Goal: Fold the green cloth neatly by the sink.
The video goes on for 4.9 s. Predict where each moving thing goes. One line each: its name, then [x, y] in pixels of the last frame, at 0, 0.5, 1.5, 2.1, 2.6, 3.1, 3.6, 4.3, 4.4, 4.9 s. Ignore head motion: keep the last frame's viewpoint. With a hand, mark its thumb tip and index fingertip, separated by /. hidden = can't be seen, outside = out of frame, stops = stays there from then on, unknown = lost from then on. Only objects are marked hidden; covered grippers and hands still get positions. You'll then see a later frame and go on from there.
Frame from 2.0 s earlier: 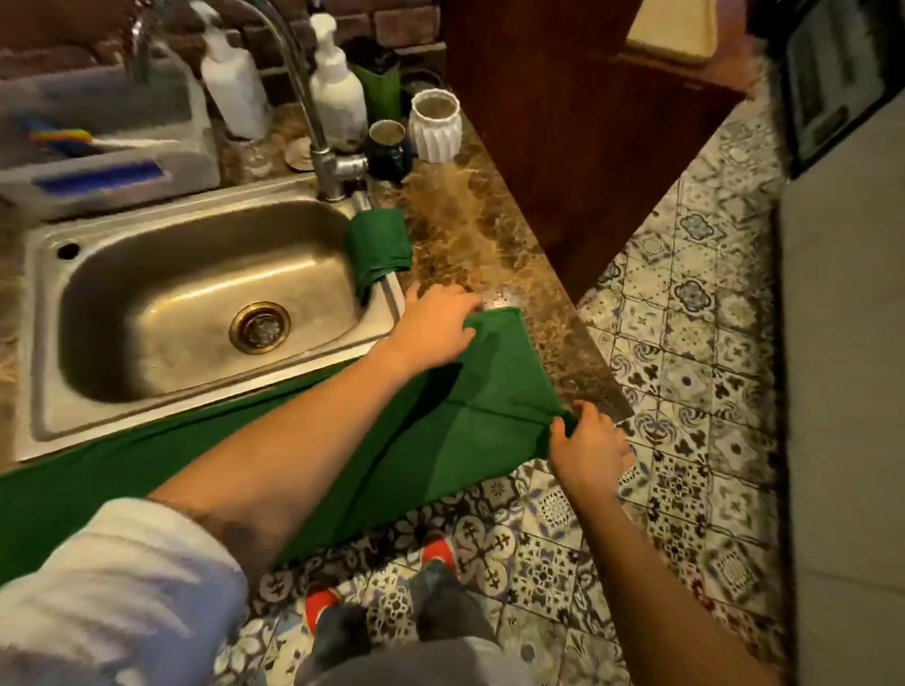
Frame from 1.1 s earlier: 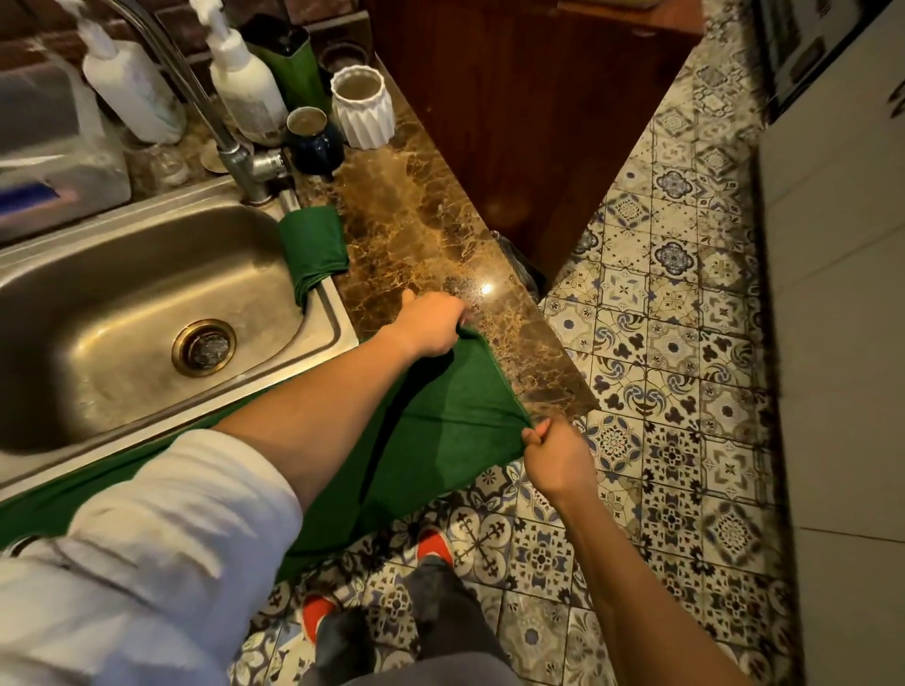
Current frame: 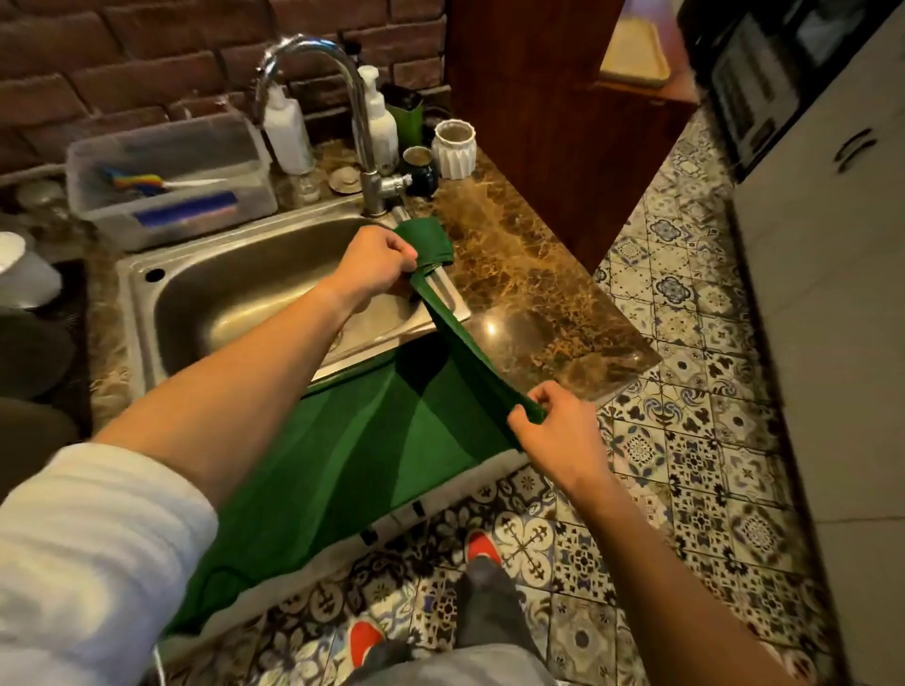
green cloth: [361, 453] [280, 484] [254, 492] [270, 485] [296, 489] [312, 477] [306, 466] [269, 461] [247, 469] [171, 517]
left hand: [409, 269]/[415, 266] [249, 322]/[267, 307] [92, 451]/[120, 429] [194, 418]/[203, 402] [350, 366]/[375, 342] [353, 370]/[377, 363] [341, 343]/[349, 336] [270, 326]/[279, 315] [244, 331]/[251, 318] [120, 407]/[132, 394]
right hand: [514, 407]/[524, 410] [338, 469]/[348, 468] [133, 640]/[160, 624] [234, 586]/[239, 563] [422, 488]/[432, 480] [414, 500]/[436, 516] [435, 475]/[456, 488] [405, 445]/[415, 455] [383, 456]/[392, 465] [226, 579]/[243, 580]

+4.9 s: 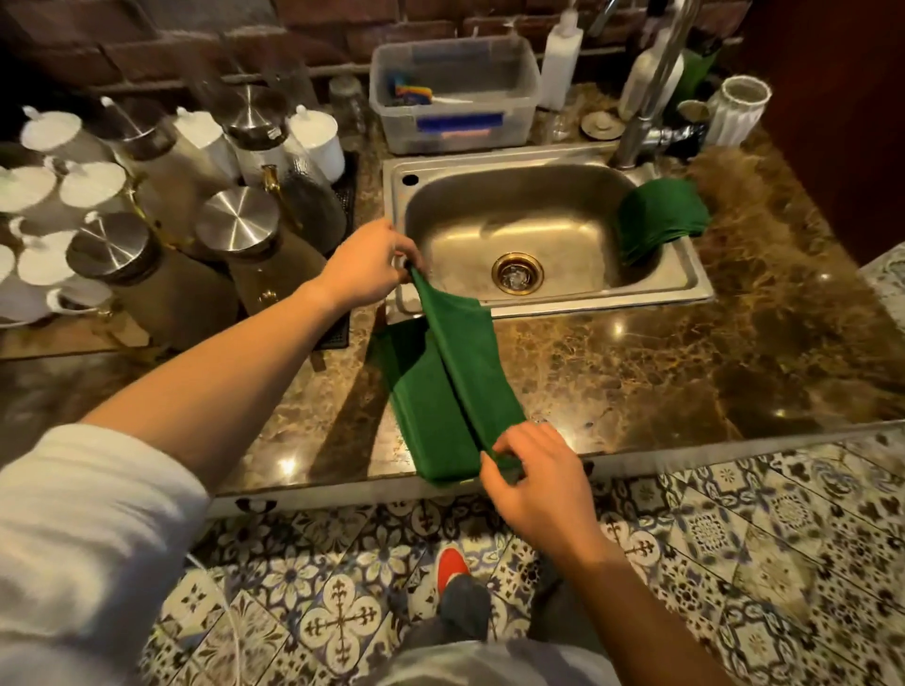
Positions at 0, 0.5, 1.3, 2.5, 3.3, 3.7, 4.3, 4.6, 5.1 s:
green cloth: [450, 385] [450, 388] [442, 395] [449, 399] [438, 352] stops
left hand: [410, 279]/[421, 271] [369, 329]/[387, 319] [388, 439]/[377, 435] [439, 467]/[433, 460] [399, 353]/[399, 350] [368, 328]/[368, 322] [414, 349]/[423, 329] [393, 327]/[400, 325] [399, 357]/[368, 355]
right hand: [486, 455]/[502, 461] [437, 511]/[439, 497] [514, 430]/[526, 422] [529, 432]/[518, 437] [499, 337]/[495, 339] [486, 302]/[491, 289] [464, 341]/[453, 327] [482, 324]/[468, 305] [479, 343]/[508, 342]

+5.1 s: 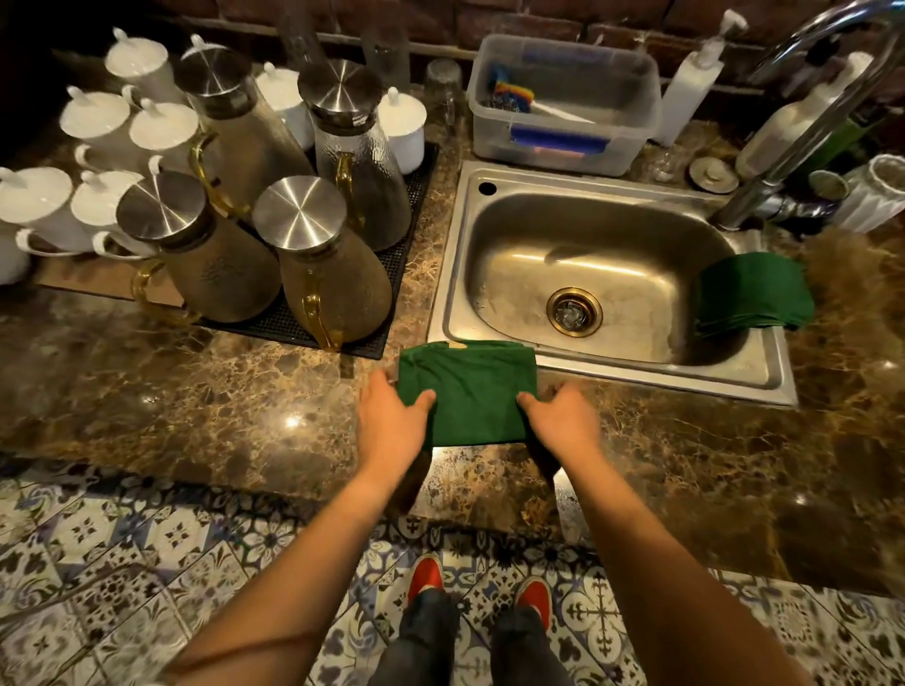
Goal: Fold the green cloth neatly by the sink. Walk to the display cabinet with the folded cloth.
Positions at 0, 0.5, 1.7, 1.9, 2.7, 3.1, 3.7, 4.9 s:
green cloth: [470, 392] [471, 400] [492, 392] [506, 391] outside outside outside outside
left hand: [432, 390]/[399, 377] [414, 415]/[407, 415] [479, 410]/[472, 374] [483, 419]/[484, 387] outside outside outside outside
right hand: [519, 392]/[550, 397] [513, 413]/[524, 424] [502, 392]/[526, 385] [515, 402]/[539, 393] outside outside outside outside

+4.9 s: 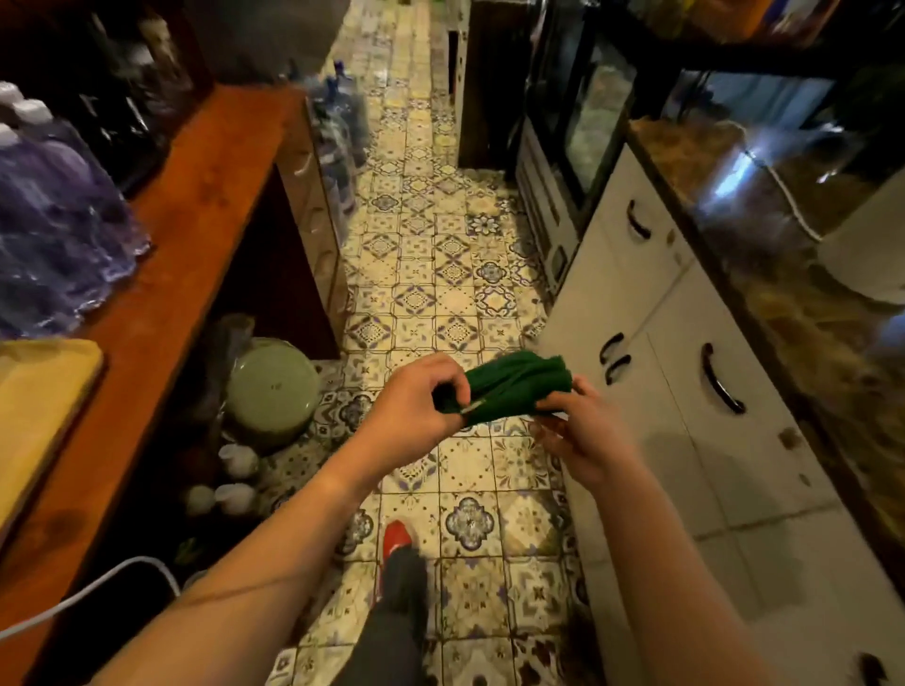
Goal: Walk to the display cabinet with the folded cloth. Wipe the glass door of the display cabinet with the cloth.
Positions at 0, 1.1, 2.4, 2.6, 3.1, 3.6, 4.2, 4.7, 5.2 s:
green cloth: [506, 388] [543, 99] [584, 79] [586, 86] [601, 90] [611, 100] [609, 89] [633, 81] [625, 98]
left hand: [462, 419]/[465, 401] [523, 123]/[527, 98] [567, 73]/[577, 81] [568, 78]/[579, 83] [582, 86]/[598, 82] [588, 112]/[603, 100] [601, 79]/[611, 61] [614, 82]/[618, 57] [613, 84]/[617, 57]
right hand: [536, 409]/[536, 380] [548, 97]/[544, 104] [597, 78]/[608, 85] [597, 81]/[611, 101] [603, 92]/[621, 102] [604, 99]/[624, 107] [610, 85]/[618, 68] [633, 82]/[638, 66] [625, 97]/[629, 88]

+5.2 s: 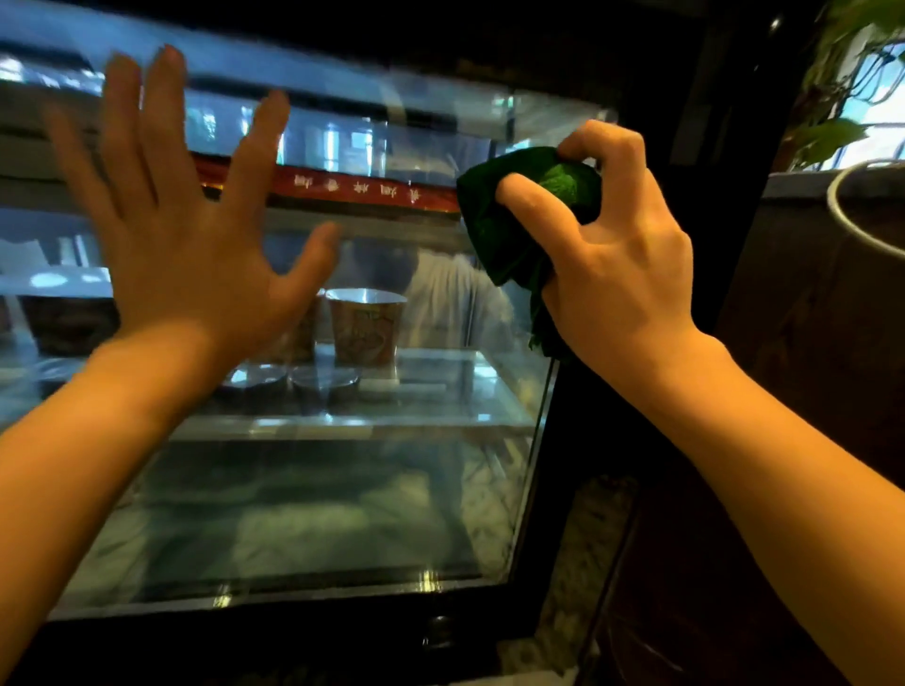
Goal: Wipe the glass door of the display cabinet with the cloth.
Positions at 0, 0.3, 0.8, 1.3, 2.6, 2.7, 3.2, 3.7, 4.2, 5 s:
green cloth: [526, 226] [498, 301] [466, 485] [455, 574] [490, 125] [464, 127] [303, 341] [288, 585] [276, 569] [131, 55]
right hand: [538, 222]/[511, 186] [527, 324]/[491, 271] [499, 518]/[456, 473] [474, 596]/[428, 569] [530, 139]/[472, 41] [503, 146]/[444, 50] [346, 344]/[276, 308] [285, 629]/[226, 596] [268, 606]/[234, 603] [226, 63]/outside

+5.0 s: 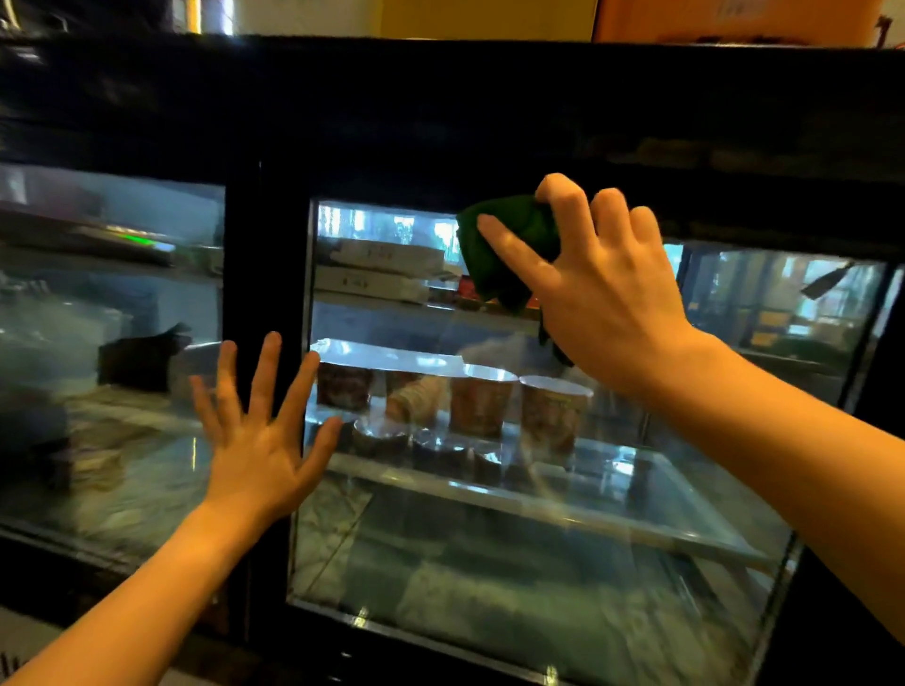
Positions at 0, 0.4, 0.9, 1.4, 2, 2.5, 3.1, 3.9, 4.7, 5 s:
green cloth: [509, 252] [469, 275] [364, 461] [364, 606] [358, 607] [311, 445] [328, 227] [475, 254] [175, 194] [165, 212]
left hand: [336, 411]/[310, 350] [327, 407]/[288, 348] [318, 416]/[297, 355] [302, 411]/[265, 353] [276, 417]/[216, 357] [237, 429]/[203, 363] [238, 423]/[206, 363] [239, 433]/[218, 367] [125, 405]/[74, 354] [129, 408]/[82, 354]
right hand: [564, 253]/[502, 197] [508, 293]/[462, 230] [377, 505]/[346, 453] [363, 660]/[331, 609] [348, 660]/[334, 635] [328, 457]/[307, 439] [360, 216]/[305, 178] [505, 290]/[479, 200] [220, 214]/[161, 128] [200, 216]/[146, 152]

